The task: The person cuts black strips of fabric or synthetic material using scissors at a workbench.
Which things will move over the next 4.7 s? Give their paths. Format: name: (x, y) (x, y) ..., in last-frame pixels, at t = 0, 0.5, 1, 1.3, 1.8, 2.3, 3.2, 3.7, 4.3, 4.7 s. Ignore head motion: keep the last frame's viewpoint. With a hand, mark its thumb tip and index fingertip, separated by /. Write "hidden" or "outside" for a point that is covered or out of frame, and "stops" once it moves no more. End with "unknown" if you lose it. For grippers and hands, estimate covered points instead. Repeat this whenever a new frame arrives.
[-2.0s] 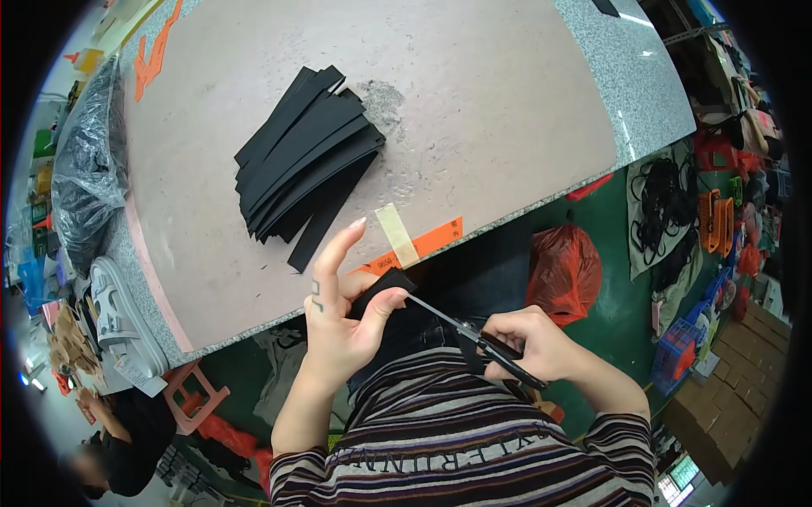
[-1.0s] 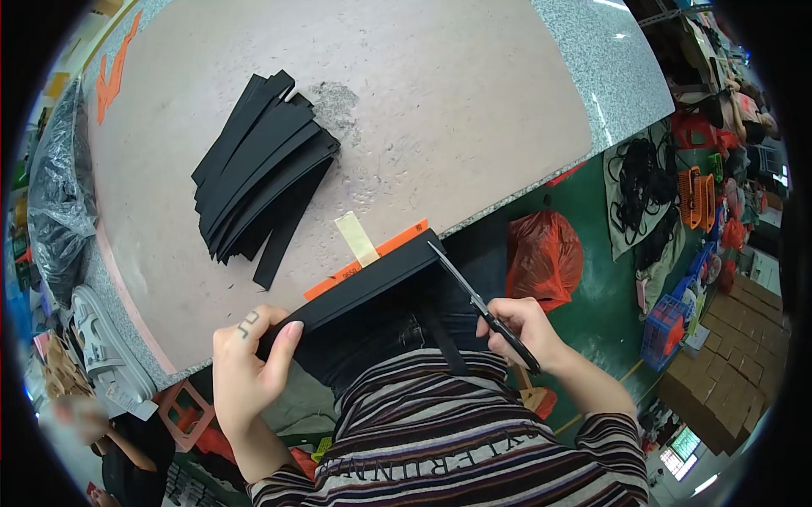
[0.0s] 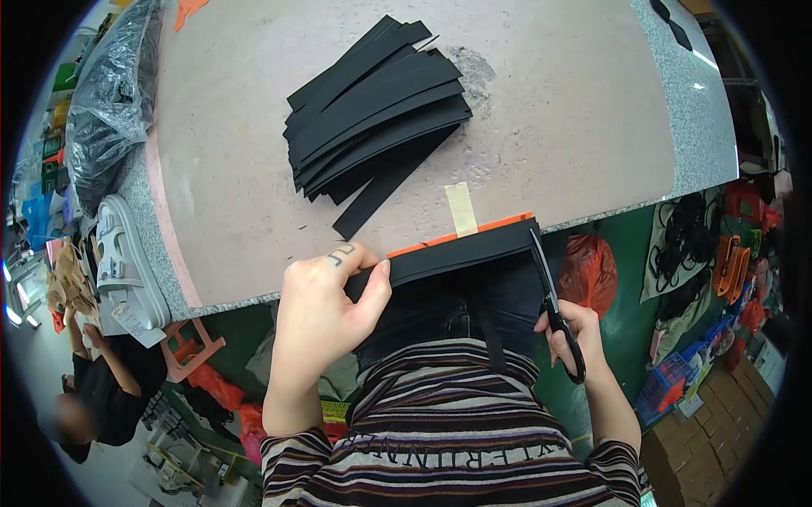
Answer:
black-handled scissors: (553, 305) (440, 307) (397, 287) (444, 316) (554, 354) (552, 304) (568, 296) (399, 289) (463, 329) (552, 323)
long black elastic strap: (444, 256) (380, 208) (375, 211) (303, 296) (438, 318) (447, 258) (404, 199) (377, 209) (366, 278) (450, 271)
left hand: (376, 269)/(367, 270) (328, 250)/(329, 255) (334, 246)/(339, 255) (311, 291)/(286, 244) (391, 354)/(372, 333) (388, 277)/(381, 271) (327, 244)/(327, 247) (330, 247)/(331, 253) (376, 279)/(322, 200) (367, 301)/(357, 292)
right hand: (544, 334)/(544, 334) (440, 349)/(440, 335) (392, 318)/(412, 323) (444, 356)/(449, 333) (543, 370)/(555, 367) (540, 328)/(553, 334) (532, 332)/(540, 324) (399, 321)/(413, 317) (469, 363)/(482, 350) (540, 346)/(552, 352)

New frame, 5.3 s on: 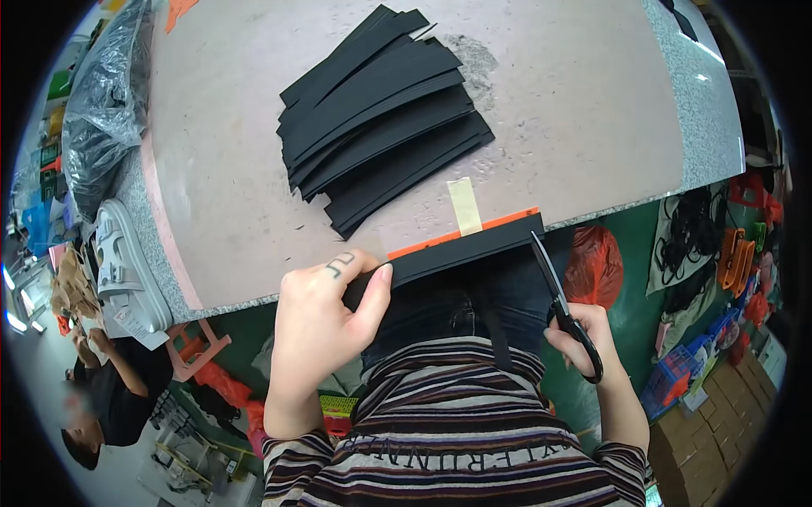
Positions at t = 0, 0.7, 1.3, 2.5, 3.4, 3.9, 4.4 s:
black-handled scissors: (562, 307) (413, 301) (417, 290) (562, 314) (568, 304) stops
long black elastic strap: (450, 253) (369, 202) (221, 350) (454, 272) (448, 270) (450, 256) (448, 257)
left hand: (383, 272)/(373, 273) (313, 250)/(314, 254) (143, 380)/(136, 370) (375, 320)/(366, 311) (408, 309)/(383, 280) (400, 293)/(378, 279) (385, 282)/(380, 280)
right hand: (546, 335)/(557, 342) (414, 349)/(425, 332) (414, 328)/(429, 324) (556, 338)/(569, 346) (554, 326)/(564, 334) stops

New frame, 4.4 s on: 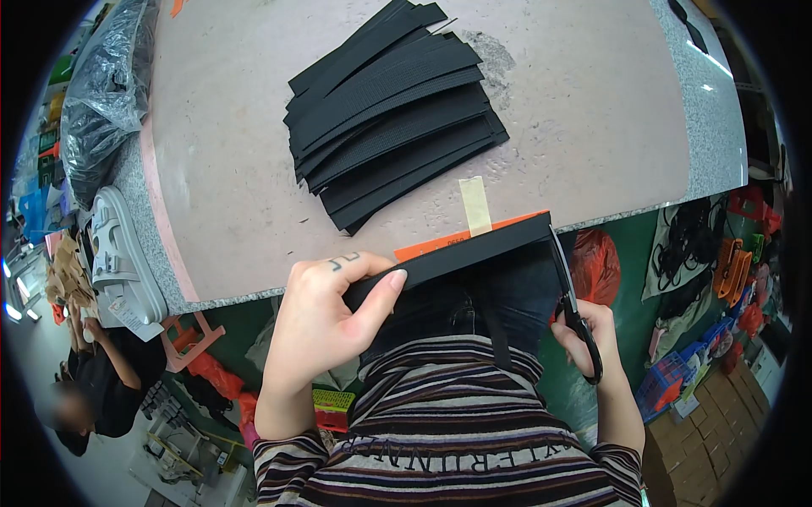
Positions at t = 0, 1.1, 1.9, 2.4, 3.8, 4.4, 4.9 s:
black-handled scissors: (571, 307) (402, 282) (568, 181) (626, 97) stops
long black elastic strap: (457, 256) (369, 201) (401, 357) hidden (352, 378) outside outside
left hand: (391, 280)/(386, 278) (311, 241)/(315, 250) (397, 340)/(419, 325) (473, 361)/(493, 307) (318, 354)/(308, 351) (227, 481)/(219, 472) (209, 473)/(198, 466)
right hand: (555, 328)/(564, 335) (402, 337)/(418, 320) (597, 263)/(620, 238) (476, 312)/(441, 351) unknown

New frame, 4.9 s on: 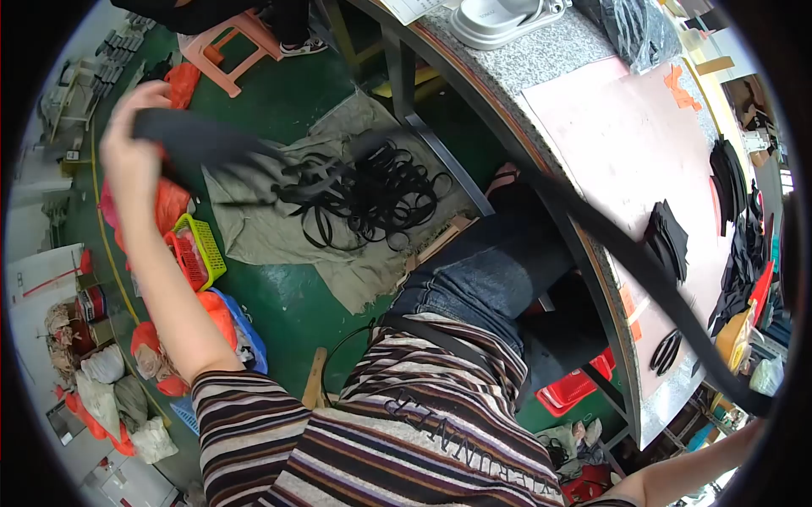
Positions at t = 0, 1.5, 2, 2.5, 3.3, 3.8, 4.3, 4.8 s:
long black elastic strap: (596, 228) (473, 130) (460, 133) (465, 140) (517, 170) (511, 163) (462, 116) (640, 121)
grey-green woven sack: (260, 228) (268, 181) (262, 196) (196, 235) stops
tangled heap of black straps: (370, 196) (370, 196) (370, 196) (370, 196) (366, 209) (370, 205) (338, 127) hidden
left hand: (140, 120)/(153, 90) (350, 153)/(352, 150) (231, 193)/(233, 191) (210, 235)/(189, 244) (364, 240)/(366, 239) (376, 164)/(372, 157) (306, 106)/(302, 102) (504, 38)/(513, 13)

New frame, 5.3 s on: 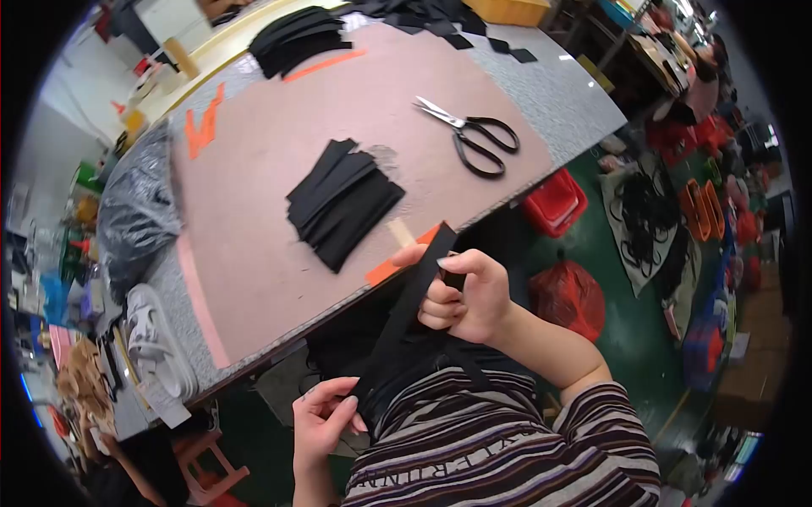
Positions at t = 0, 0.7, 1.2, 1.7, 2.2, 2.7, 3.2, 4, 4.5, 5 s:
black-handled scissors: (467, 131) (467, 131) (467, 131) (484, 135) (530, 290) (551, 250) (540, 234) (509, 253) (495, 303) (496, 270)
long black elastic strap: (409, 304) (513, 247) (491, 245) (473, 251) (499, 260) (500, 274) (486, 276) (468, 274) (434, 278) (407, 266)
left hand: (352, 403)/(351, 381) (504, 267)/(497, 272) (486, 258)/(484, 272) (463, 259)/(465, 279) (495, 263)/(488, 282) (492, 278)/(484, 291) (481, 284)/(476, 281) (461, 268)/(459, 283) (419, 281)/(418, 284) (361, 290)/(356, 296)
right hand: (436, 263)/(391, 257) (534, 200)/(465, 188) (512, 156)/(517, 137) (514, 156)/(515, 146) (529, 309)/(523, 309) (529, 280)/(532, 278) (502, 272)/(514, 255) (505, 287)/(502, 276) (512, 341)/(510, 316) (497, 295)/(509, 300)

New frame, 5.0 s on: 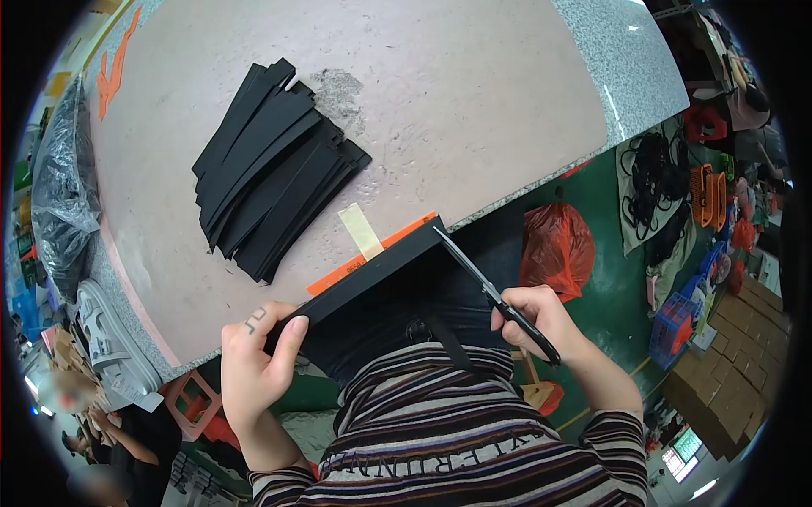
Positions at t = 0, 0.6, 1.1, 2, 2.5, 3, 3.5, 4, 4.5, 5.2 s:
black-handled scissors: (496, 299) (487, 294) (396, 315) (371, 336) (513, 324) (493, 298) (493, 298) (314, 320) (303, 318) (439, 370)
long black elastic strap: (368, 276) (359, 275) (255, 213) (243, 330) (360, 313) (358, 282) (358, 275) (249, 230) (259, 236) (315, 341)
left hand: (300, 320)/(295, 325) (300, 299)/(295, 304) (216, 272)/(228, 277) (248, 327)/(179, 270) (299, 369)/(284, 354) (304, 313)/(300, 311) (300, 302)/(298, 306) (212, 283)/(224, 288) (222, 283)/(236, 292) (320, 346)/(275, 269)
right hand: (489, 330)/(502, 331) (491, 327)/(502, 327) (413, 355)/(420, 328) (395, 364)/(398, 347) (504, 346)/(524, 348) (490, 328)/(502, 331) (495, 329)/(507, 332) (337, 357)/(349, 336) (325, 334)/(355, 338) (453, 385)/(462, 364)

